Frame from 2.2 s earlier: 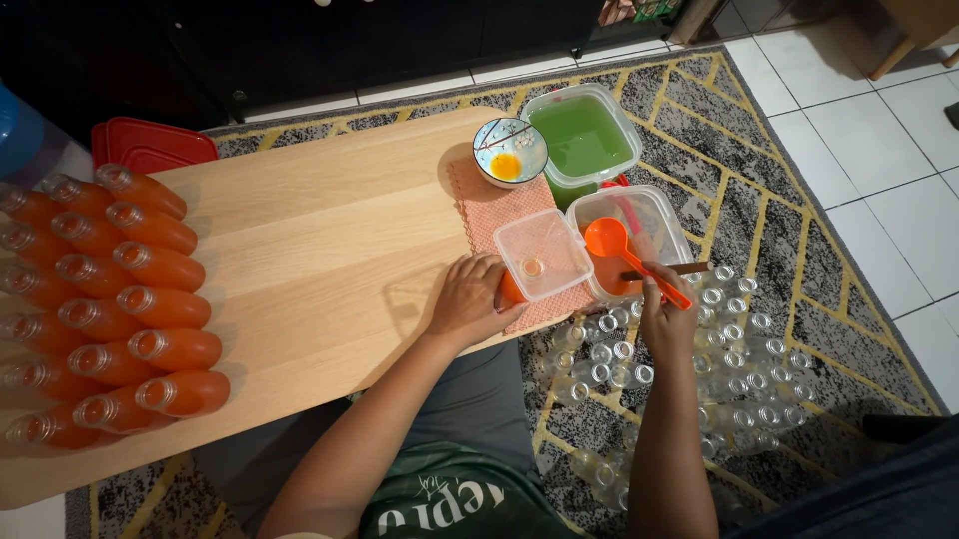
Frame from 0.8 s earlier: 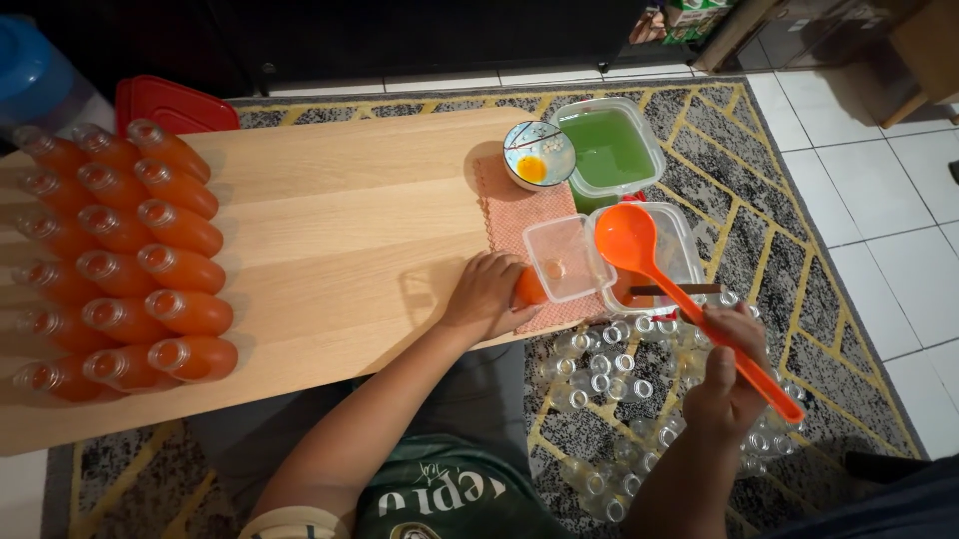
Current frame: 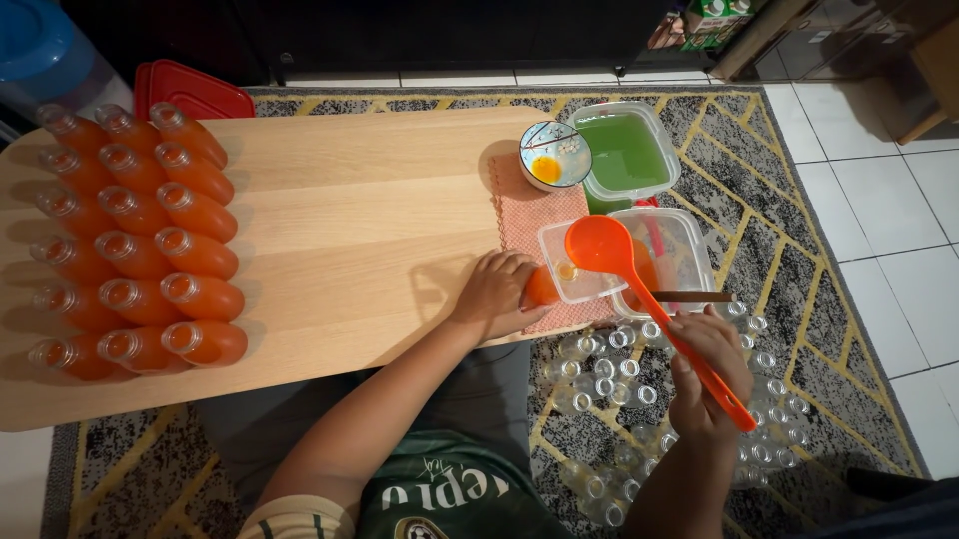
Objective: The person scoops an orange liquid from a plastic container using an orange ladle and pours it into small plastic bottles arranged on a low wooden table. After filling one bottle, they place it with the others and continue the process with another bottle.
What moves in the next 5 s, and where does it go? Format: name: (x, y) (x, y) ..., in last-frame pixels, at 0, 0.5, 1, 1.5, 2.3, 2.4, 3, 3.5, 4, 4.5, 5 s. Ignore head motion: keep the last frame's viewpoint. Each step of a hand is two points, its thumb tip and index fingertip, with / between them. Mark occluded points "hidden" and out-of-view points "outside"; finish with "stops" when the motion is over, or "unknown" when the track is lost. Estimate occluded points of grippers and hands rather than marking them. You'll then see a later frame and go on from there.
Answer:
orange ladle: (637, 286) (632, 280) (658, 273) (645, 281) (652, 276) (660, 276) (695, 278) (646, 282) (631, 285) (634, 282) (671, 273)
right hand: (680, 354)/(667, 329) (677, 356)/(658, 335) (665, 301)/(668, 287) (649, 295)/(651, 286) (678, 299)/(671, 289) (690, 300)/(682, 289) (757, 333)/(740, 312) (703, 341)/(685, 318) (669, 339)/(656, 316) (672, 351)/(661, 331) (693, 300)/(692, 292)

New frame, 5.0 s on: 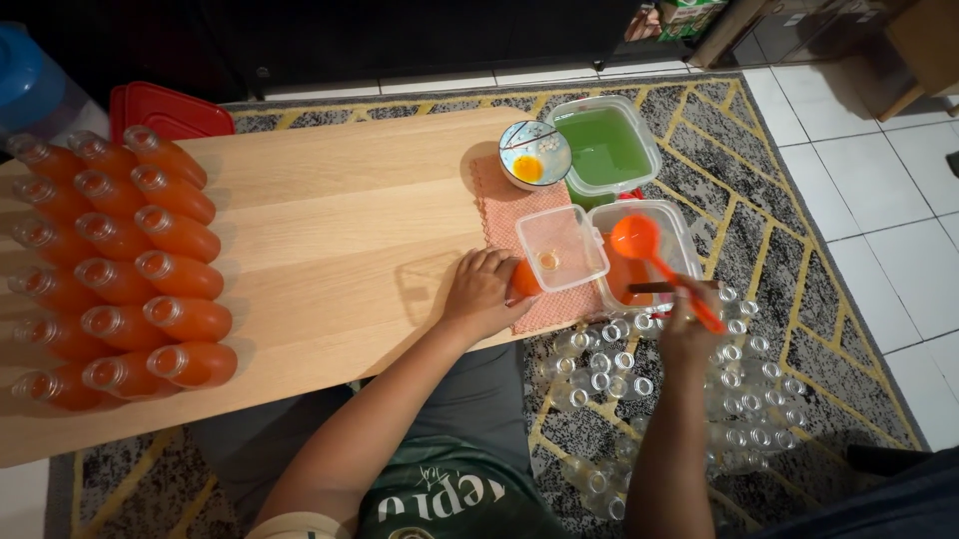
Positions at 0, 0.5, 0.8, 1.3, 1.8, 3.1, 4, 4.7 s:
orange ladle: (656, 264) (637, 272) (632, 276) (634, 273) (653, 267) (620, 270) (622, 271) (635, 270)
right hand: (679, 289)/(677, 281) (643, 288)/(644, 278) (640, 288)/(642, 278) (647, 289)/(647, 282) (686, 288)/(678, 279) (674, 325)/(659, 303) (669, 336)/(658, 314) (635, 284)/(639, 278)

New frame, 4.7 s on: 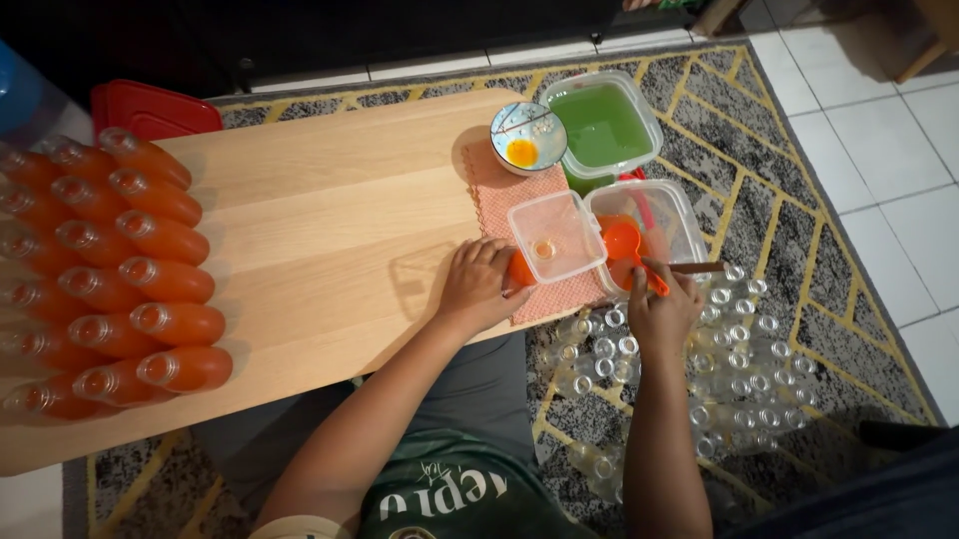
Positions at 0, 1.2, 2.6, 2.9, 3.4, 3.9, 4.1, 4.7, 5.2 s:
orange ladle: (635, 256) (642, 257) (623, 256) (624, 255) (634, 257) (642, 225) (605, 179) (564, 154) (564, 154)
clear square plastic funnel: (556, 238) (556, 238) (556, 238) (556, 238) (556, 238) (556, 238) (556, 238) (550, 221) (591, 196)
right hand: (636, 270)/(640, 263) (665, 272)/(661, 266) (678, 319)/(663, 294) (678, 325)/(664, 300) (685, 339)/(675, 311) (687, 303)/(680, 281) (638, 220)/(632, 199) (599, 193)/(570, 187) (631, 201)/(611, 208)

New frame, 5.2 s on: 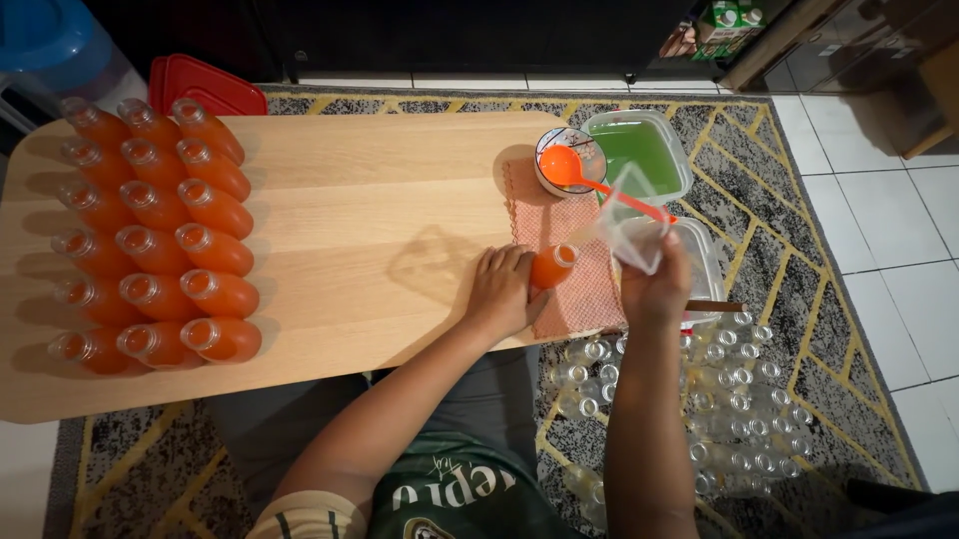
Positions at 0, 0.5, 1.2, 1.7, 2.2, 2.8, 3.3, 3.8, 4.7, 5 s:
clear square plastic funnel: (631, 222) (583, 166) stops
small plastic bottle: (551, 266) (552, 265) (555, 265) (386, 241) (269, 176) (228, 127) (225, 123) (219, 122) (210, 121) (255, 129)
left hand: (547, 296)/(533, 259) (544, 296)/(531, 254) (519, 316)/(508, 270) (367, 244)/(350, 201) (224, 98)/(216, 83) (213, 91)/(212, 115) (202, 91)/(204, 111) (22, 15)/(108, 74) (5, 99)/(97, 93) outside/(55, 167)
right hand: (669, 231)/(649, 235) (594, 198)/(585, 204) (539, 281)/(562, 257) (392, 262)/(407, 216) (287, 204)/(302, 153) (246, 168)/(267, 120) (243, 165)/(265, 115) (244, 168)/(256, 113) (240, 169)/(258, 102) (263, 166)/(292, 93)

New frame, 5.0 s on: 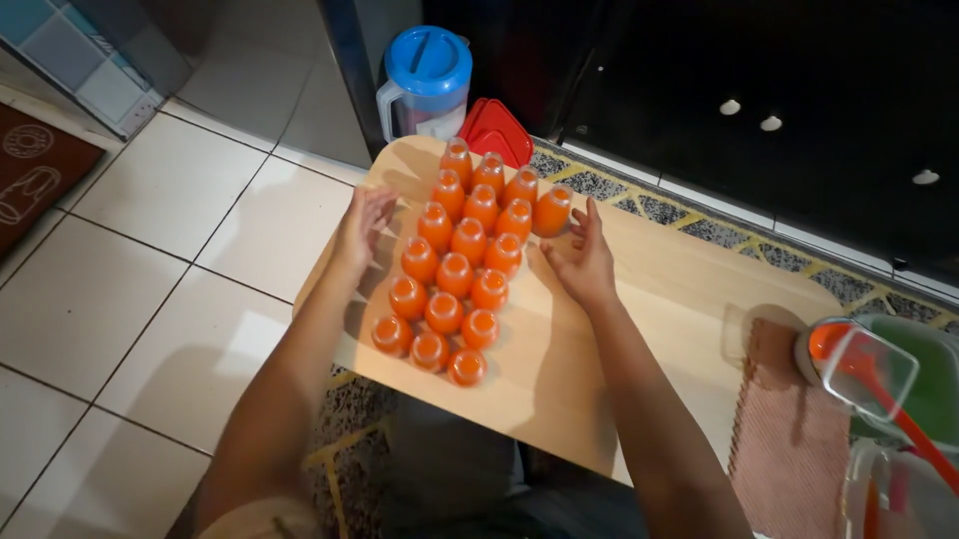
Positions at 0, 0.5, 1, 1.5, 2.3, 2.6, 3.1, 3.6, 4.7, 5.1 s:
clear square plastic funnel: (868, 373) (868, 373) (868, 373) (868, 373) (875, 371) (855, 357) outside (852, 486) (874, 523) (874, 523)
small plastic bottle: hidden hidden hidden (751, 417) (798, 497) (790, 492) (798, 499) (775, 489) stops
left hand: (355, 187)/(389, 186) (410, 334)/(415, 299) (797, 509)/(801, 475) (748, 442)/(761, 404) (798, 532)/(811, 471) (784, 524)/(797, 467) (805, 536)/(803, 478) (783, 522)/(784, 464) (790, 531)/(794, 473) (785, 528)/(788, 471)
right hand: (542, 248)/(592, 198) (675, 415)/(669, 365) (835, 470)/(827, 438) (752, 430)/(760, 402) (873, 433)/(866, 415) (830, 379)/(820, 386) outside outside (937, 423)/(912, 396) (919, 468)/(907, 432)

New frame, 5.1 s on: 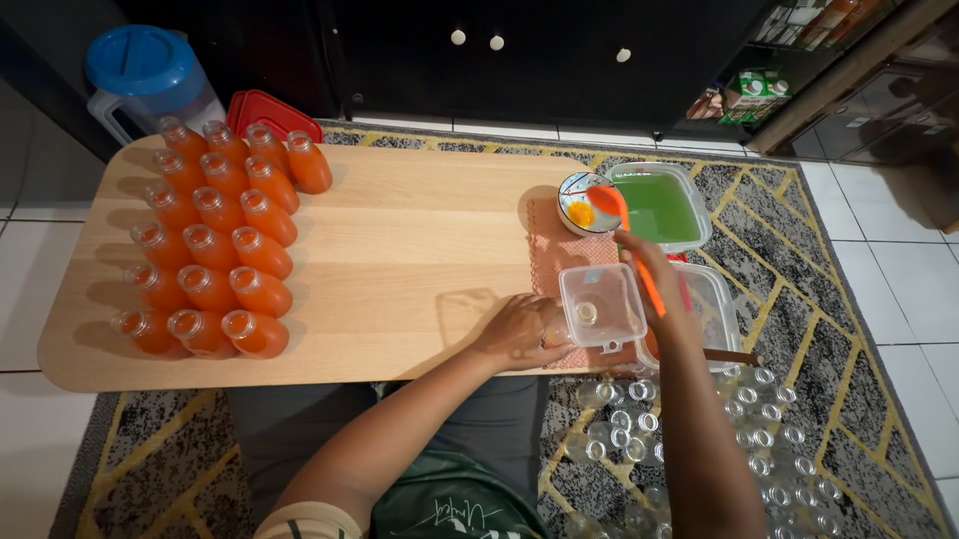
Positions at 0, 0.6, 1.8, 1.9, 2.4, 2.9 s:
orange ladle: (625, 229) (681, 318) (671, 323) (677, 325) (713, 326) (701, 339)
right hand: (626, 257)/(617, 235) (679, 317)/(671, 322) (671, 324)/(670, 323) (674, 328)/(673, 324) (723, 334)/(714, 331) (726, 357)/(712, 351)

